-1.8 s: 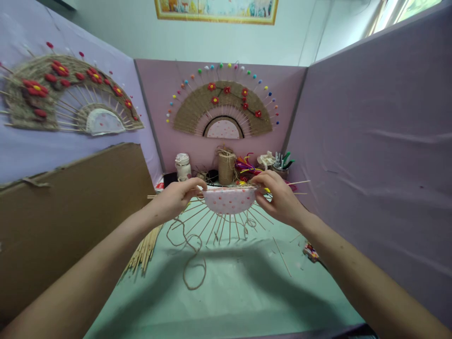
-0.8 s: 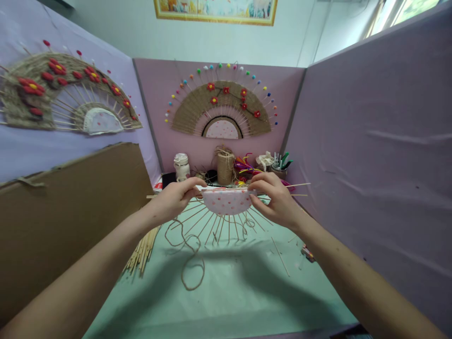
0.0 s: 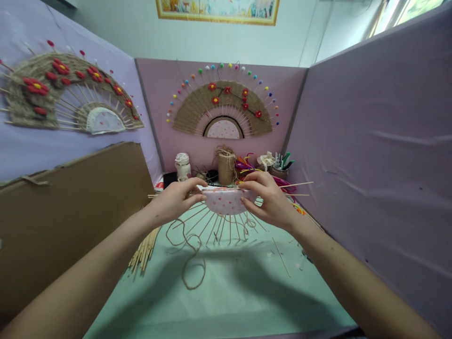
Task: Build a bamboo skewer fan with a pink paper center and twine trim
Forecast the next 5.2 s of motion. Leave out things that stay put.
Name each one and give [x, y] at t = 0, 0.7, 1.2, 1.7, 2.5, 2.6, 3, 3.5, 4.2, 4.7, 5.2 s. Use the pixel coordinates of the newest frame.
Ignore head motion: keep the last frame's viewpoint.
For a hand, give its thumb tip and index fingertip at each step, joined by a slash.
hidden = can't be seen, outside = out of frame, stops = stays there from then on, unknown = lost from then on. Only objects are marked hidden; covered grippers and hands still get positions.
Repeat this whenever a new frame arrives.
left hand: [206, 195]/[206, 190] [206, 196]/[207, 190] [207, 196]/[208, 190] [207, 197]/[207, 190] [207, 198]/[207, 194] [207, 199]/[207, 194] [207, 198]/[207, 194] [204, 197]/[206, 197] [202, 193]/[205, 195] [205, 186]/[204, 187] [188, 180]/[185, 178]
right hand: [245, 197]/[239, 190] [239, 199]/[233, 191] [234, 202]/[224, 183] [229, 203]/[219, 183] [228, 200]/[222, 182] [238, 197]/[234, 180] [256, 201]/[251, 188] [253, 202]/[247, 195] [255, 203]/[250, 192] [222, 207]/[222, 190] [234, 196]/[237, 193]

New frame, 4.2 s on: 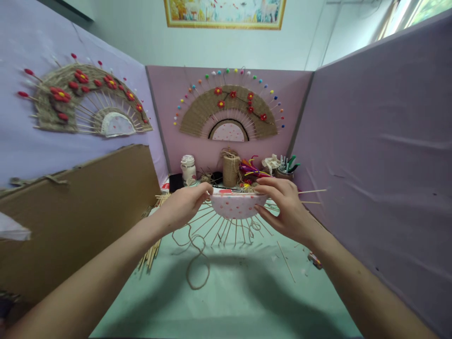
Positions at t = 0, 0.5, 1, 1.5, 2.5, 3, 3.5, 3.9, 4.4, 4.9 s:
bamboo skewer fan with pink paper center: [237, 206] [228, 205] [238, 203] [253, 207] [255, 212] [259, 208] [259, 204] [263, 206] [268, 209] [270, 210]
length of jute twine: [197, 251] [197, 251] [197, 251] [203, 245] [176, 280] [215, 151] [231, 226] [233, 231] [231, 229] [217, 217]
left hand: [208, 194]/[210, 196] [211, 187]/[209, 188] [195, 181]/[192, 179] [194, 212]/[189, 208] [162, 152]/[159, 152] [203, 79]/[209, 86] [257, 134]/[252, 133] [197, 237]/[191, 241] [206, 233]/[207, 234] [186, 193]/[182, 193]
right hand: [260, 205]/[255, 193] [227, 208]/[227, 192] [239, 198]/[242, 195] [251, 203]/[255, 198] [255, 207]/[256, 201] [259, 206]/[263, 200] [257, 202]/[257, 194] [261, 202]/[265, 197] [266, 204]/[270, 199] [268, 205]/[268, 196]

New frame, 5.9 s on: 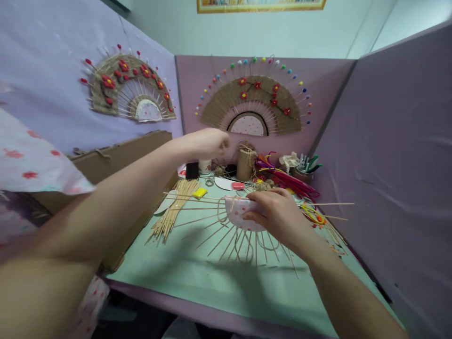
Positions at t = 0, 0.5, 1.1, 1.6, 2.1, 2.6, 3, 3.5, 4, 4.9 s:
bamboo skewer fan with pink paper center: [247, 215] [243, 225] [239, 230] [249, 226] [253, 226] [252, 226] [255, 226] stops
length of jute twine: [229, 215] [230, 226] [236, 252] [245, 212] [252, 210] stops
right hand: [245, 213]/[247, 203] [246, 226]/[248, 216] [229, 219]/[227, 220] [257, 197]/[252, 201] [283, 206]/[275, 210] [278, 205]/[271, 206] [288, 205]/[274, 207] [298, 210]/[278, 214] [301, 210]/[280, 218] [293, 219]/[283, 217]

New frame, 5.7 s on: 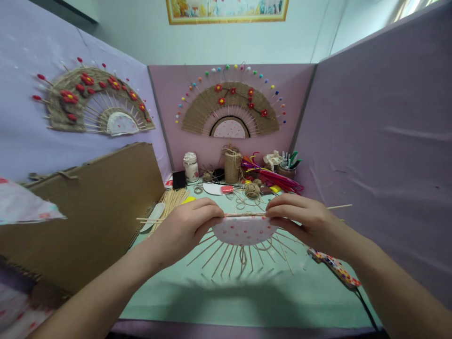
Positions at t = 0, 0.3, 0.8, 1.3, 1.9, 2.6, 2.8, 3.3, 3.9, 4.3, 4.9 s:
bamboo skewer fan with pink paper center: [243, 231] [244, 231] [240, 231] [241, 232] [240, 232] [239, 233] [242, 233] [245, 232] [239, 208] [229, 220] [232, 234]
length of jute twine: [244, 216] [243, 216] [235, 216] [237, 217] [232, 216] [230, 218] [233, 217] [247, 216] [244, 201] [237, 234] [233, 244]
left hand: [218, 217]/[223, 221] [219, 221]/[225, 223] [217, 221]/[224, 224] [219, 223]/[233, 224] [215, 222]/[223, 219] [209, 223]/[212, 224] [209, 224]/[210, 225] [209, 222]/[210, 226] [206, 209]/[209, 200] [214, 243]/[214, 222] [225, 243]/[229, 236]
right hand: [276, 218]/[266, 220] [264, 222]/[261, 217] [251, 218]/[246, 221] [251, 220]/[243, 221] [248, 219]/[242, 222] [253, 222]/[246, 224] [260, 221]/[257, 226] [276, 220]/[278, 225] [274, 209]/[272, 208] [255, 232]/[249, 232] [252, 251]/[244, 253]

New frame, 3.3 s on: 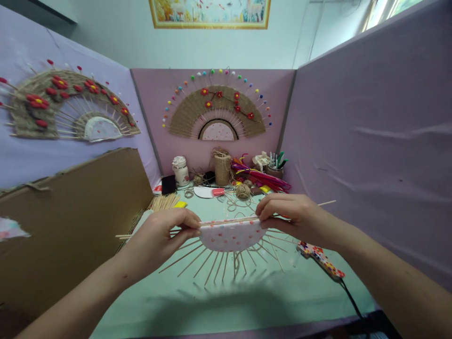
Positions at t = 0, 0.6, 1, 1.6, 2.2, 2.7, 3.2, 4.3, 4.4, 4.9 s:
bamboo skewer fan with pink paper center: [232, 235] [225, 212] [218, 224] [221, 238] [216, 238] [217, 241] [214, 228] [217, 234] [217, 234] [230, 224]
length of jute twine: [230, 220] [227, 205] [229, 235] [231, 250] [234, 224] [237, 227] [245, 231] stops
left hand: [196, 228]/[197, 232] [191, 215]/[194, 205] [202, 249]/[202, 227] [215, 248]/[219, 240] [217, 252]/[220, 244] [217, 251]/[219, 246] [207, 237]/[208, 233] [211, 247]/[211, 236] [211, 249]/[201, 233] [205, 246]/[187, 239]
right hand: [262, 221]/[264, 226] [260, 211]/[258, 210] [244, 235]/[238, 235] [241, 254]/[234, 256] [229, 254]/[229, 248] [237, 251]/[235, 249] [243, 245]/[244, 240] [219, 245]/[223, 232] [221, 242]/[226, 231] [235, 231]/[240, 226]

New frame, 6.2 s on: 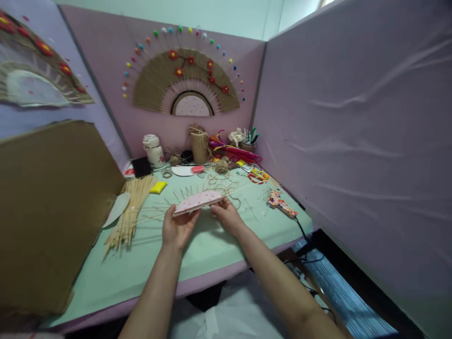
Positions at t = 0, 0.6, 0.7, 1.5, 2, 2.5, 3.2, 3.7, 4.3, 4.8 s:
floral hot glue gun: [280, 204] [280, 201] [283, 201] [215, 227] [214, 228] [213, 228] [213, 227] [214, 226] [217, 231] [285, 207]
left hand: [177, 205]/[183, 200] [177, 207]/[181, 203] [177, 207]/[182, 203] [180, 207]/[185, 203] [184, 209]/[187, 205] [186, 210]/[187, 205] [188, 209]/[188, 205] [187, 209]/[188, 204] [186, 208]/[188, 204] [180, 207]/[185, 206]
right hand: [212, 207]/[214, 199] [278, 208]/[282, 200] [280, 206]/[284, 201] [209, 236]/[214, 244] [210, 235]/[216, 245] [209, 235]/[214, 245] [209, 234]/[213, 247] [211, 233]/[214, 246] [213, 239]/[213, 236] [284, 213]/[290, 209]

